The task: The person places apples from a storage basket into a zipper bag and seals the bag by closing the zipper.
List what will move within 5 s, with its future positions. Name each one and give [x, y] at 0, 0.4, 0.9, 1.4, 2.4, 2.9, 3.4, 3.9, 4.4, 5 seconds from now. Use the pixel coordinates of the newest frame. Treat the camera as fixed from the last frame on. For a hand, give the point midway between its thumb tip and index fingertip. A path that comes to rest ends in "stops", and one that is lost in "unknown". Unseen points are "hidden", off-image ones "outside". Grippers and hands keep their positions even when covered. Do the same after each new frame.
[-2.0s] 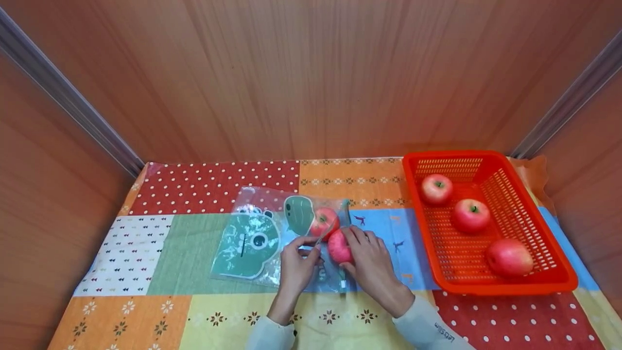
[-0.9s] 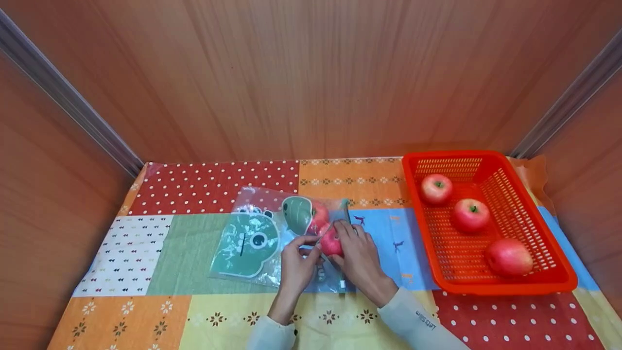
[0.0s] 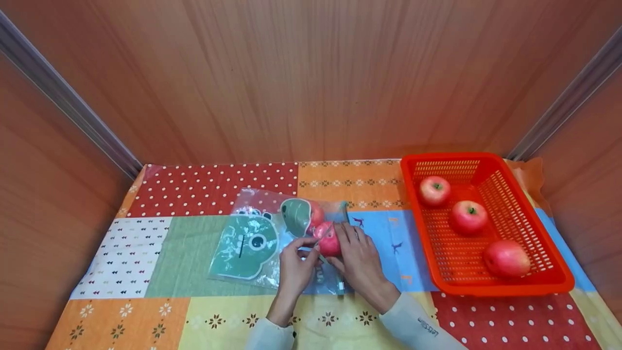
red-yellow apple: [506, 259] [506, 259] [506, 259] [506, 259] [506, 259] [506, 259] [506, 256] [505, 257] [500, 259] [489, 260]
right hand: [326, 242] [338, 246] [361, 246] [394, 238] [465, 238] [483, 243] [498, 252] [501, 257] [500, 256] [491, 257]

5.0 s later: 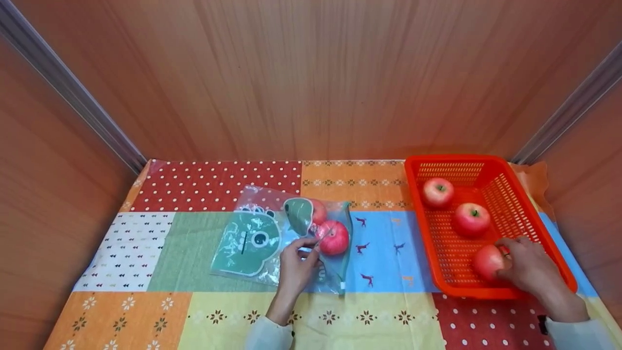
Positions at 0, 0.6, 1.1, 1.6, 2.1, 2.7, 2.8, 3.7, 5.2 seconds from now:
red-yellow apple: [492, 262] [485, 263] [483, 256] [476, 248] [468, 239] [443, 236] [438, 236] [394, 250] [363, 250]
right hand: [493, 260] [480, 261] [476, 257] [470, 250] [462, 243] [436, 241] [431, 242] [386, 256] [354, 253]

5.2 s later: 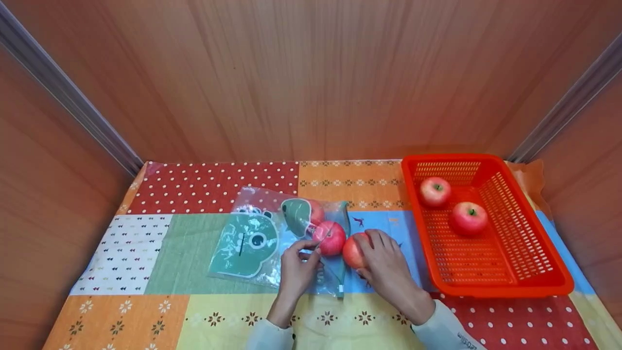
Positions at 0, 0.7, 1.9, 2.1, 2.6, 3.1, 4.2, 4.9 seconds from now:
red-yellow apple: [360, 251] [351, 250] [338, 249] [337, 249] [334, 246] [327, 241] [324, 236] [324, 236]
right hand: [351, 254] [342, 253] [327, 252] [327, 251] [325, 247] [320, 240] [332, 248] [370, 243]

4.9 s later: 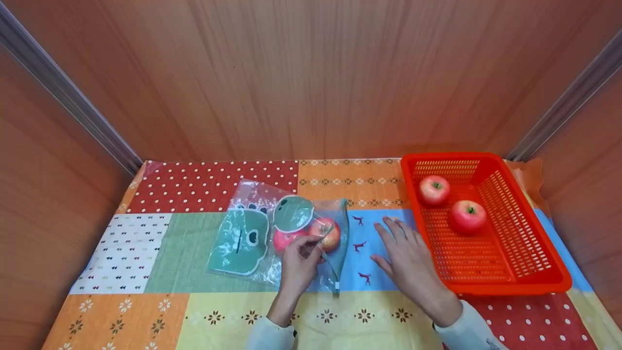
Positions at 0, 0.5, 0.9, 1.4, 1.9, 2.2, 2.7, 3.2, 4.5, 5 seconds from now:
right hand: [370, 241] [404, 230] [438, 219] [454, 213] [460, 212] [462, 214] [462, 220] [459, 220] [460, 219] [460, 214]

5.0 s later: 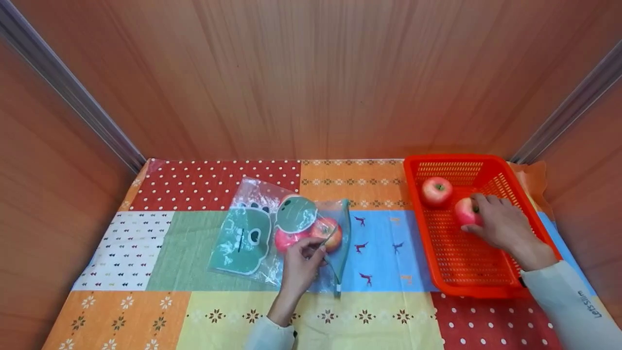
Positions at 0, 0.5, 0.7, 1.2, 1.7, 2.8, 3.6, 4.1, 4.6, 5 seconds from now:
red apple: [470, 213] [464, 215] [461, 217] [445, 222] [427, 228] [376, 247] [352, 250] [343, 246] [340, 244] [336, 242]
right hand: [463, 216] [459, 219] [455, 221] [441, 226] [421, 231] [370, 250] [344, 251] [333, 248] [330, 245] [328, 242]

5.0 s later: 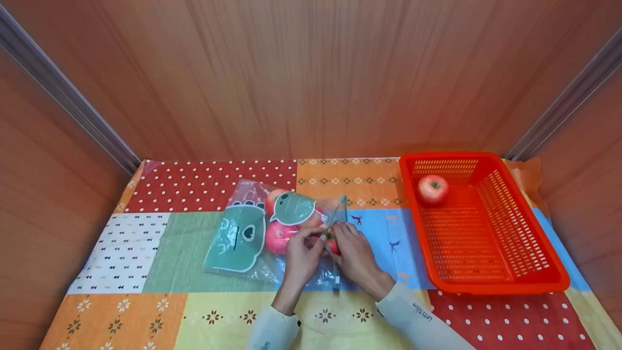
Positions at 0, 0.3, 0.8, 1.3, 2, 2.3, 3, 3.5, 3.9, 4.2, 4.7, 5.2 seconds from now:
right hand: [325, 241] [322, 240] [329, 243] [351, 243] [390, 230] [406, 224] [434, 207] [438, 201] [436, 197] [431, 193] [428, 191] [426, 190]

